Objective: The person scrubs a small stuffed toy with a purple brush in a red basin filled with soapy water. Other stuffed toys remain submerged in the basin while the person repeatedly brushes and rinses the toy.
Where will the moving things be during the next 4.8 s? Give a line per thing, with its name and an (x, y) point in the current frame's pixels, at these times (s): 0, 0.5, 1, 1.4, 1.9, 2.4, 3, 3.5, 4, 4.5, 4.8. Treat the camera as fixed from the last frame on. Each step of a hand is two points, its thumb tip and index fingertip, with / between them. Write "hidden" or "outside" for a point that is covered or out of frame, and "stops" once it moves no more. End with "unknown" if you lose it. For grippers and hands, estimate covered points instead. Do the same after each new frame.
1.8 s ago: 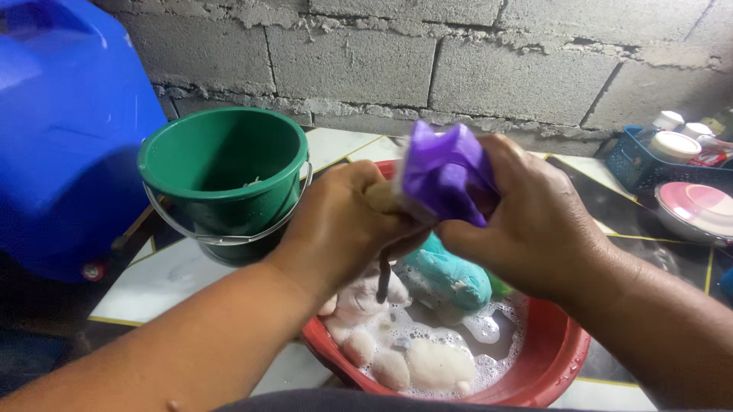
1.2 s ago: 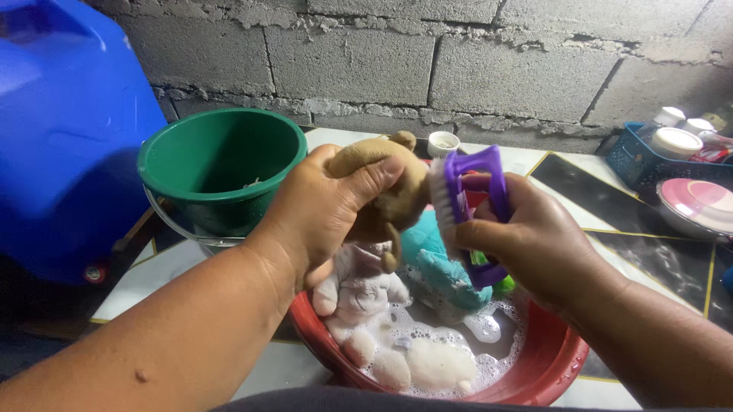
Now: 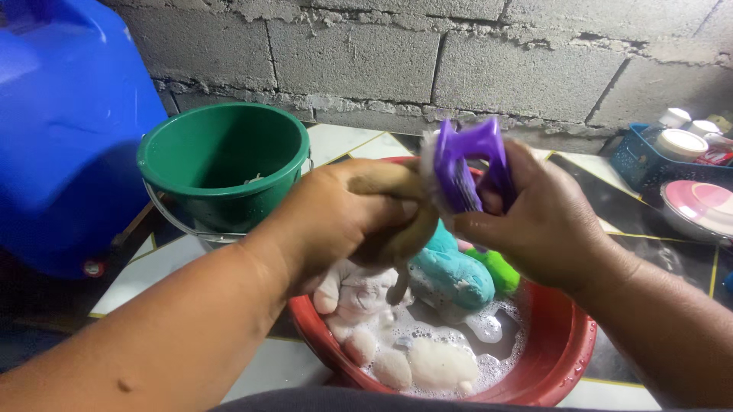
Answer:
purple scrub brush: (467, 172) (475, 205) (476, 193) (479, 202) (478, 183) (466, 169) (455, 144) (484, 164) (475, 198) (483, 183) (472, 205)
tan monkey plush toy: (392, 208) (380, 182) (375, 171) (380, 171) (388, 197) (386, 192) (388, 193) (390, 179) (388, 173) stops
left hand: (412, 207)/(434, 196) (383, 138)/(412, 150) (365, 136)/(396, 145) (381, 131)/(404, 150) (415, 221)/(423, 202) (404, 209)/(416, 180) (423, 215)/(423, 195) (384, 166)/(420, 162) (382, 154)/(420, 165) (381, 154)/(414, 159) (384, 153)/(412, 156)
right hand: (451, 227)/(455, 165) (458, 229)/(465, 189) (448, 223)/(449, 172) (460, 221)/(452, 183) (464, 214)/(463, 172) (450, 215)/(456, 152) (442, 218)/(465, 154) (457, 203)/(458, 143) (456, 239)/(465, 190) (458, 216)/(466, 176) (454, 244)/(464, 196)

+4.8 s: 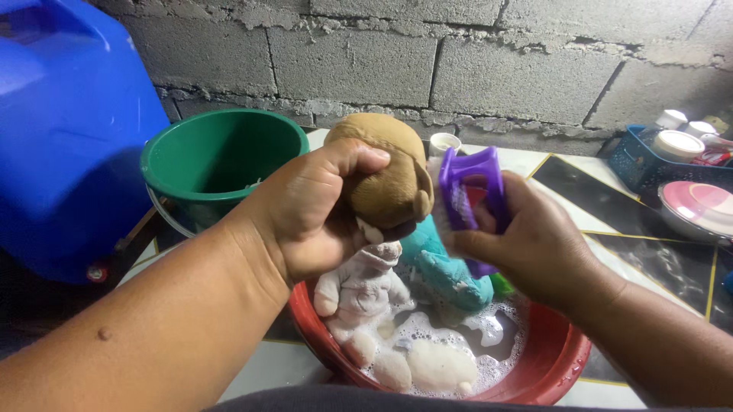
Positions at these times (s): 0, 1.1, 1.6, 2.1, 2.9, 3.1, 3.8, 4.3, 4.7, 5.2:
purple scrub brush: (470, 206) (461, 187) (435, 198) (439, 199) (418, 179) (443, 195) (449, 198) (467, 203) (466, 208) (483, 198)
tan monkey plush toy: (383, 171) (380, 181) (375, 203) (375, 191) (371, 189) (364, 174) (375, 176) (380, 178) stops
left hand: (380, 155)/(409, 158) (375, 111)/(404, 140) (395, 155)/(399, 184) (368, 146)/(395, 168) (366, 134)/(395, 145) (336, 124)/(375, 150) (355, 136)/(396, 145) (364, 126)/(395, 144) (366, 127)/(399, 142) (362, 114)/(395, 141)
right hand: (452, 245)/(462, 197) (438, 232)/(456, 186) (422, 253)/(433, 192) (424, 253)/(445, 206) (422, 236)/(445, 183) (431, 241)/(454, 173) (425, 247)/(433, 200) (446, 253)/(457, 196) (445, 253)/(456, 190) (462, 234)/(465, 191)

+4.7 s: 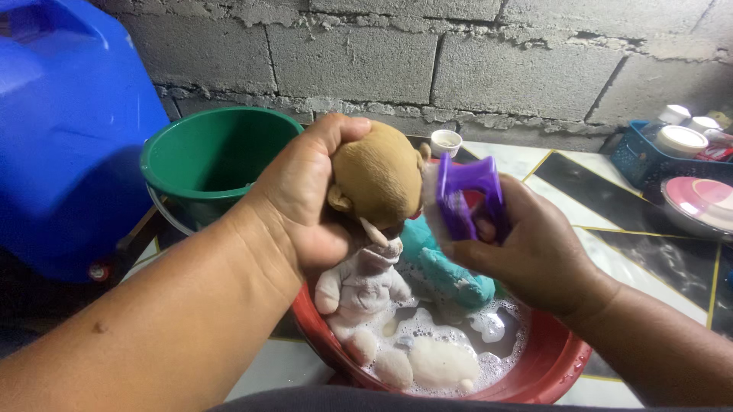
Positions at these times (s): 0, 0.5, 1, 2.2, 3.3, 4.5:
purple scrub brush: (465, 206) (482, 196) (500, 191) (480, 171) (442, 256) (450, 309)
tan monkey plush toy: (377, 174) (381, 171) (422, 168) (387, 182) (367, 173) (363, 230)
left hand: (363, 125)/(396, 139) (359, 111)/(393, 138) (406, 176)/(385, 130) (419, 173)/(416, 163) (365, 150)/(379, 144) (362, 214)/(354, 205)
right hand: (444, 251)/(454, 188) (461, 232)/(464, 189) (498, 209)/(457, 176) (463, 202)/(469, 157) (427, 277)/(445, 256) (452, 318)/(436, 292)

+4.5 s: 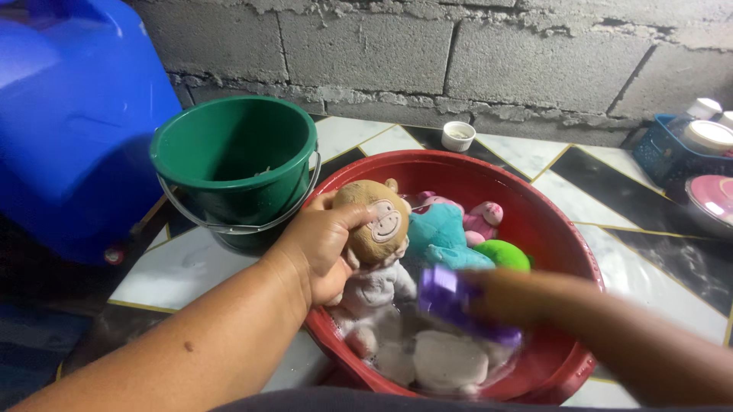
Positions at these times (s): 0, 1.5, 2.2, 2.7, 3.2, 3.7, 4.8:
purple scrub brush: (458, 303) (440, 217) (416, 158) (407, 163) (415, 188) (426, 207) (470, 175)
tan monkey plush toy: (372, 221) (365, 181) (367, 201) (363, 190) (371, 171) (374, 171) (368, 176)
left hand: (372, 205)/(364, 196) (360, 156)/(378, 154) (374, 158)/(400, 158) (369, 134)/(399, 151) (364, 134)/(385, 159) (364, 124)/(387, 140) (356, 136)/(392, 138)
right hand: (460, 312)/(445, 285) (422, 249)/(448, 195) (403, 213)/(432, 173) (394, 224)/(426, 171) (402, 243)/(431, 175) (409, 260)/(442, 178) (444, 210)/(461, 160)

